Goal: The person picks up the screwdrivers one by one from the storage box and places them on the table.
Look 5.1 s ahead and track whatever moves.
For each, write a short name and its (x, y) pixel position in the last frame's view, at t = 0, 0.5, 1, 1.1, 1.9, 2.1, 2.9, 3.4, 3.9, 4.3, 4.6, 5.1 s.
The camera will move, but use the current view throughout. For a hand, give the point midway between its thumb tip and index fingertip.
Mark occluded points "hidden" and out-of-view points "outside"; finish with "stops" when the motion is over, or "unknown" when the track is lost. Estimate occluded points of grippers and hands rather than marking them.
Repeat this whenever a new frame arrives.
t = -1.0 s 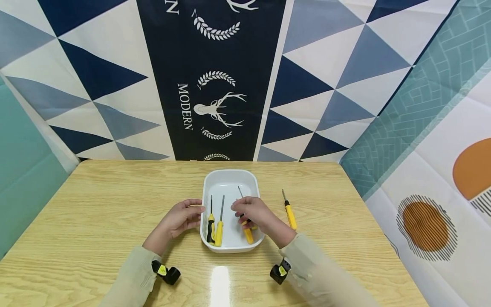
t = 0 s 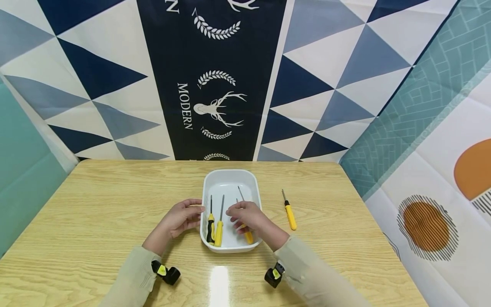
right hand: (235, 211) (234, 213) (232, 216) (232, 216) (230, 218) (229, 220) (227, 222) (227, 223) (227, 224) stops

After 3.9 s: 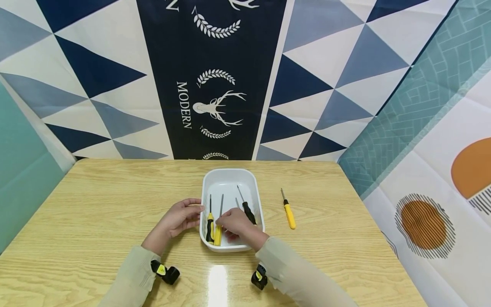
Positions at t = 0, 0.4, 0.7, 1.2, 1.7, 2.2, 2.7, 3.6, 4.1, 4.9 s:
screwdriver with all-yellow handle: (219, 223) (219, 224) (220, 224) (219, 224) (221, 223) (222, 222) (223, 219) (225, 217) (225, 215) (229, 211)
right hand: (226, 223) (226, 225) (226, 224) (227, 226) (227, 225) (229, 222) (228, 221) (231, 218) (232, 216) (235, 211)

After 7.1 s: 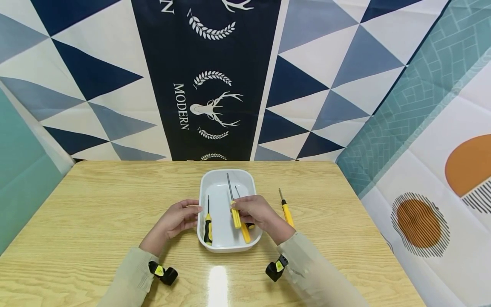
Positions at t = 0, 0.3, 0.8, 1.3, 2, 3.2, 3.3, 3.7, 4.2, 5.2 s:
screwdriver with all-yellow handle: (234, 205) (235, 204) (236, 204) (238, 203) (244, 201) (253, 198) (253, 198) (258, 198) (264, 197) (273, 196)
right hand: (240, 206) (241, 205) (242, 204) (244, 203) (250, 201) (259, 198) (260, 198) (264, 198) (271, 197) (281, 195)

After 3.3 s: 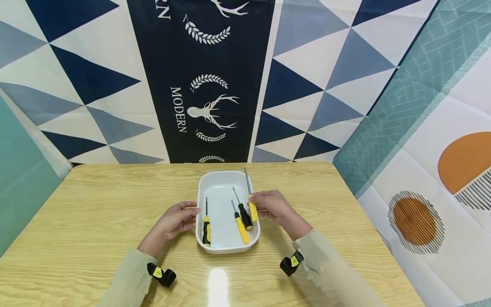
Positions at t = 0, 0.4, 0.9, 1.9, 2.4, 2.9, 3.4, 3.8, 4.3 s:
screwdriver with all-yellow handle: (251, 199) (255, 198) (261, 198) (270, 196) (274, 197) (279, 197) (284, 197) stops
right hand: (257, 199) (261, 198) (268, 197) (278, 196) (281, 197) (286, 196) (290, 197) (293, 198) (294, 199)

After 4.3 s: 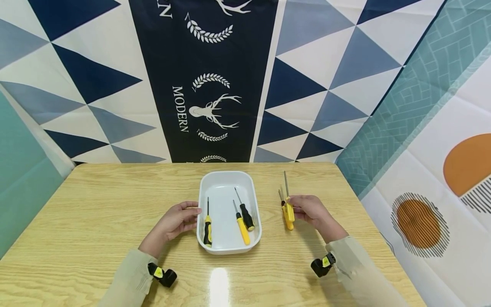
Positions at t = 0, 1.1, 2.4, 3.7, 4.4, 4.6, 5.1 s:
screwdriver with all-yellow handle: (288, 200) (293, 204) (296, 207) stops
right hand: (296, 199) (300, 204) (304, 207) (302, 210) stops

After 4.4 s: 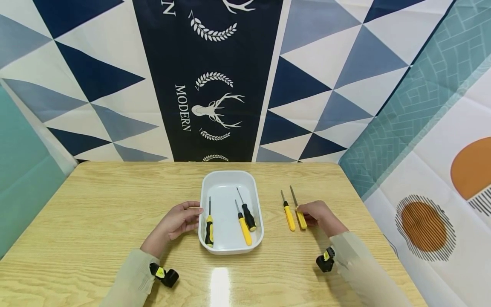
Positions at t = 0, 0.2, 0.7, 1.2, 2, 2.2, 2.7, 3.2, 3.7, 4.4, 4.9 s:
right hand: (306, 212) (306, 212) (304, 212) (305, 211) (305, 199) (302, 197) (292, 193) (277, 194) (268, 197) (258, 199) (251, 201)

